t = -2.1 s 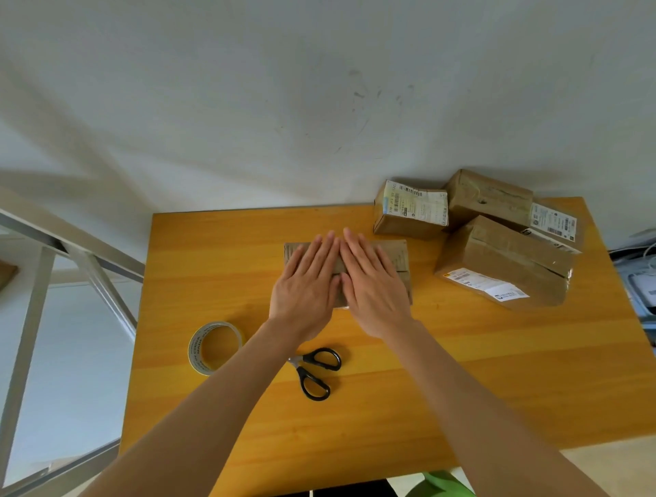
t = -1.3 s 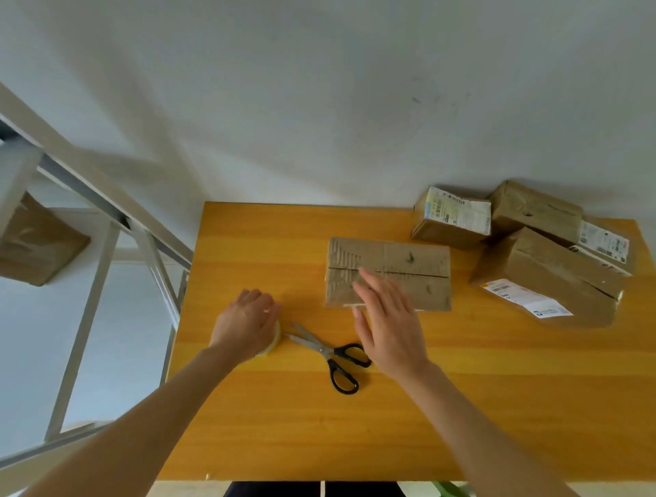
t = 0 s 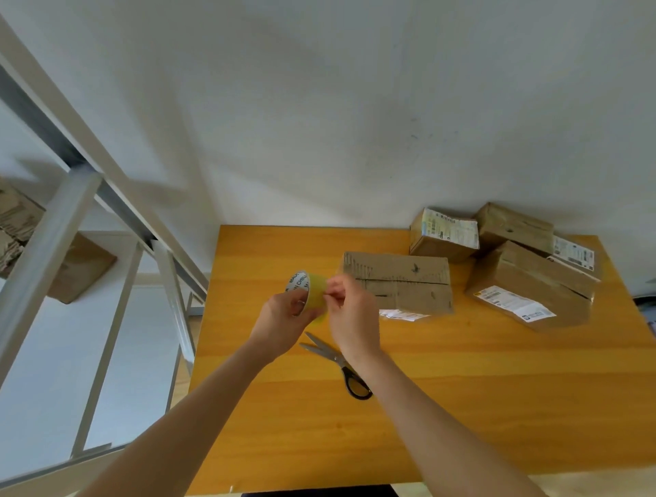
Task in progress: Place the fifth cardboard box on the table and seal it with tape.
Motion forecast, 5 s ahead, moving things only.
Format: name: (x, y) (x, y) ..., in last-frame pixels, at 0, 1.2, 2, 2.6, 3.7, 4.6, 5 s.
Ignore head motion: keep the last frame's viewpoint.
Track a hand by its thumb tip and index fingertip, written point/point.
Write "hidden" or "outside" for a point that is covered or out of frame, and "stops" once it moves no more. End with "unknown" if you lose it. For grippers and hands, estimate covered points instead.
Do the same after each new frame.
brown cardboard box with white label: (398, 286) (398, 286) (398, 286) (398, 286) (394, 282) (376, 284) (376, 283)
yellowish roll of packing tape: (306, 295) (313, 314) (304, 278) (302, 278) (300, 282) (350, 241) (340, 233)
left hand: (321, 306)/(317, 309) (318, 311)/(315, 318) (323, 272)/(292, 280) (319, 272)/(294, 280) (328, 279)/(297, 281) (328, 240)/(327, 242) (308, 228)/(323, 211)
right hand: (329, 292)/(326, 283) (323, 296)/(324, 295) (358, 268)/(360, 267) (354, 267)/(365, 277) (347, 309)/(335, 245) (365, 289)/(405, 220) (383, 304)/(408, 235)

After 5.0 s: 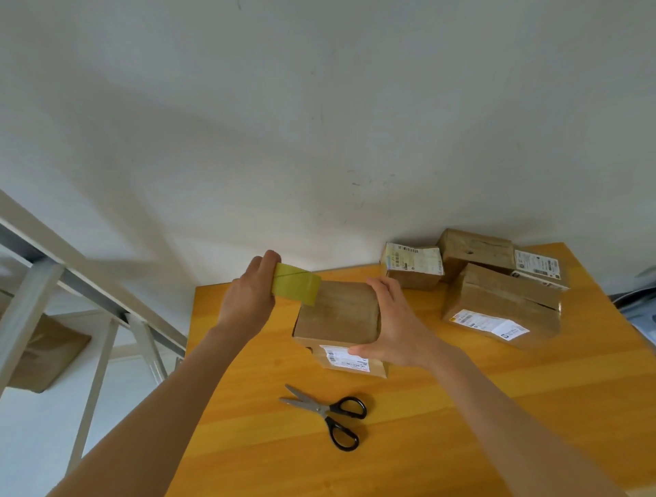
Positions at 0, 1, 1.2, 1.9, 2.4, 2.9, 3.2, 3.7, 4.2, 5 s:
brown cardboard box with white label: (341, 326) (364, 324) (362, 325) (366, 329) (317, 330) (321, 340) (327, 342) (338, 342) (330, 338) (331, 337)
yellowish roll of packing tape: (295, 284) (297, 300) (300, 306) (303, 313) (281, 289) (341, 312) (358, 324) (319, 315) (291, 313) (249, 311)
left hand: (263, 284)/(276, 266) (271, 308)/(282, 279) (277, 309)/(285, 284) (284, 313)/(288, 294) (266, 293)/(263, 278) (319, 315)/(321, 303) (338, 329)/(336, 311) (294, 313)/(301, 293) (264, 321)/(277, 295) (219, 324)/(231, 296)
right hand: (344, 349)/(362, 276) (376, 359)/(390, 286) (375, 360)/(389, 285) (314, 351)/(323, 269) (293, 342)/(314, 257) (344, 370)/(356, 298) (352, 379)/(369, 311) (360, 376)/(373, 308) stops

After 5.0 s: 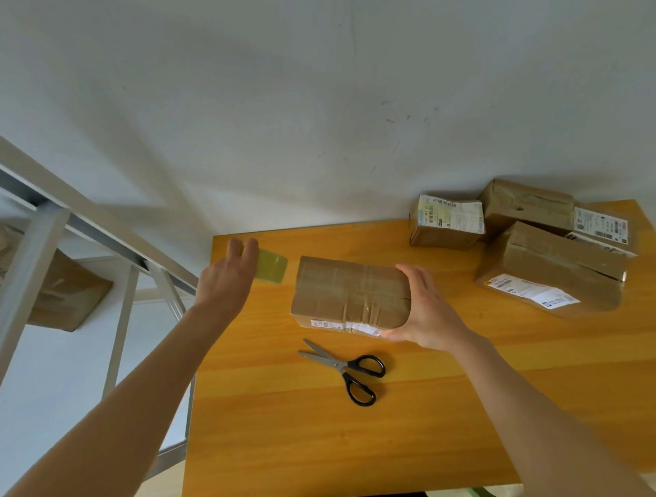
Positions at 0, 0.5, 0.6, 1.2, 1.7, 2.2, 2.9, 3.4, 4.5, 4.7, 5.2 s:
brown cardboard box with white label: (352, 296) (350, 294) (349, 293) (344, 293) (343, 294) (309, 283) (359, 298) (378, 288) (384, 278) (387, 280) (380, 285)
yellowish roll of packing tape: (265, 265) (268, 275) (269, 276) (274, 286) (267, 286) (282, 224) (370, 246) (278, 232) (291, 268) (293, 276) (290, 279)
left hand: (234, 277)/(246, 249) (242, 290)/(250, 259) (243, 291)/(251, 260) (254, 288)/(258, 261) (243, 287)/(249, 260) (252, 225)/(250, 206) (334, 240)/(346, 217) (253, 237)/(266, 203) (267, 280)/(272, 253) (298, 289)/(279, 265) (307, 287)/(282, 272)
right hand: (378, 336)/(396, 265) (378, 334)/(395, 264) (377, 335)/(393, 263) (302, 317)/(324, 236) (292, 326)/(298, 255) (307, 291)/(330, 211) (370, 315)/(389, 240) (388, 314)/(408, 238) (404, 309)/(410, 227) (409, 304)/(415, 220) (363, 356)/(357, 337)

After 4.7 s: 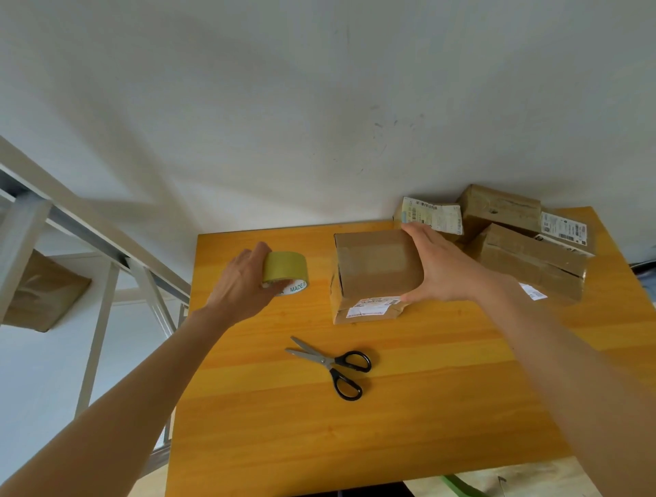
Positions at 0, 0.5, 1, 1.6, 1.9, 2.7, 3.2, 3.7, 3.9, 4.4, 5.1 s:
yellowish roll of packing tape: (284, 273) (280, 275) (282, 277) (281, 278) (278, 278) (276, 282) (277, 279) (262, 282) (258, 304) (260, 320) (258, 324)
black-handled scissors: (332, 364) (332, 364) (332, 365) (345, 368) (335, 334) (329, 306) (328, 306) (335, 301) (335, 304) (338, 309) (341, 315)
left hand: (288, 285)/(270, 262) (300, 282)/(273, 268) (299, 282)/(288, 257) (296, 280)/(310, 253) (294, 276)/(310, 254) (307, 272)/(310, 268) (305, 276)/(311, 269) (283, 288)/(295, 280) (294, 289)/(286, 289) (281, 313)/(276, 313) (275, 321)/(274, 324)
right hand: (396, 299)/(401, 219) (352, 349)/(346, 332) (343, 375)/(345, 358) (324, 385)/(350, 384) (321, 343)/(329, 358) (312, 309)/(328, 336) (313, 306)/(328, 333) (319, 301)/(334, 325) (319, 308)/(331, 330) (325, 313)/(339, 335) (329, 319)/(340, 345)

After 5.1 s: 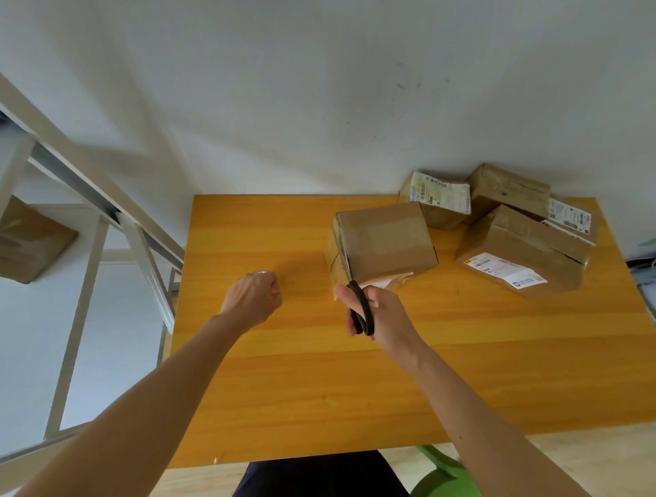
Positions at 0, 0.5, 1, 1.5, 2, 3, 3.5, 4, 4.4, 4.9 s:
brown cardboard box with white label: (381, 249) (381, 249) (381, 249) (381, 249) (383, 246) (389, 248) (386, 245) (385, 246) (370, 241) (353, 247)
yellowish roll of packing tape: (258, 290) (263, 289) (268, 289) (274, 298) stops
black-handled scissors: (352, 283) (352, 284) (352, 286) (351, 291) (343, 305) (358, 351) stops
left hand: (275, 289)/(273, 291) (283, 280)/(276, 282) (286, 302)/(297, 278) (304, 220)/(319, 224) (345, 233)/(351, 215) (372, 253)/(343, 203) (351, 224)/(320, 211) (360, 219)/(353, 182) (405, 255)/(402, 188) (353, 231)/(308, 177)
right hand: (337, 287)/(345, 314) (339, 286)/(344, 317) (343, 288)/(343, 321) (330, 298)/(356, 315) (323, 317)/(371, 329) (374, 358)/(374, 341) (414, 244)/(430, 226) (412, 236)/(409, 230) (425, 220)/(392, 226) (399, 232)/(405, 228)

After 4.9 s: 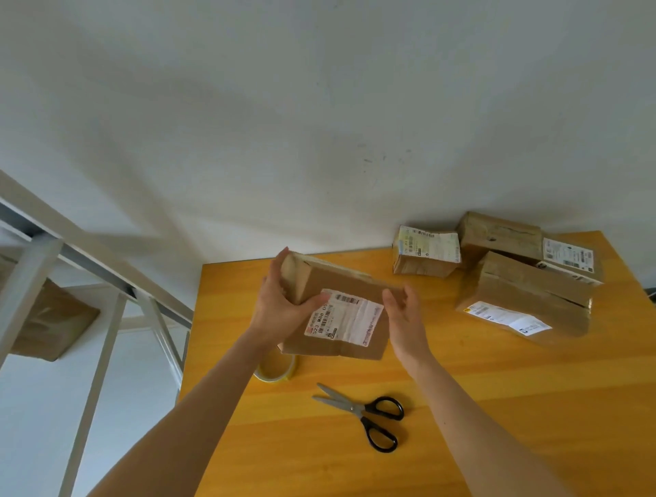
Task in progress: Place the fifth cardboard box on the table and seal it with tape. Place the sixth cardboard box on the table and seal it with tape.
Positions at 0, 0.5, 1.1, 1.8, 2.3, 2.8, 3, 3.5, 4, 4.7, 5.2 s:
brown cardboard box with white label: (338, 307) (370, 315) (364, 310) (352, 266) (357, 262) stops
left hand: (331, 295)/(290, 247) (336, 303)/(323, 281) (332, 358)/(356, 329) (325, 294)/(349, 264) (337, 288)/(345, 255) (275, 395)/(291, 339) outside/(227, 446) outside unknown
right hand: (382, 290)/(392, 283) (390, 327)/(426, 305) (398, 351)/(368, 320) (386, 292)/(358, 264) (394, 294)/(378, 257) (350, 433)/(347, 368) outside unknown

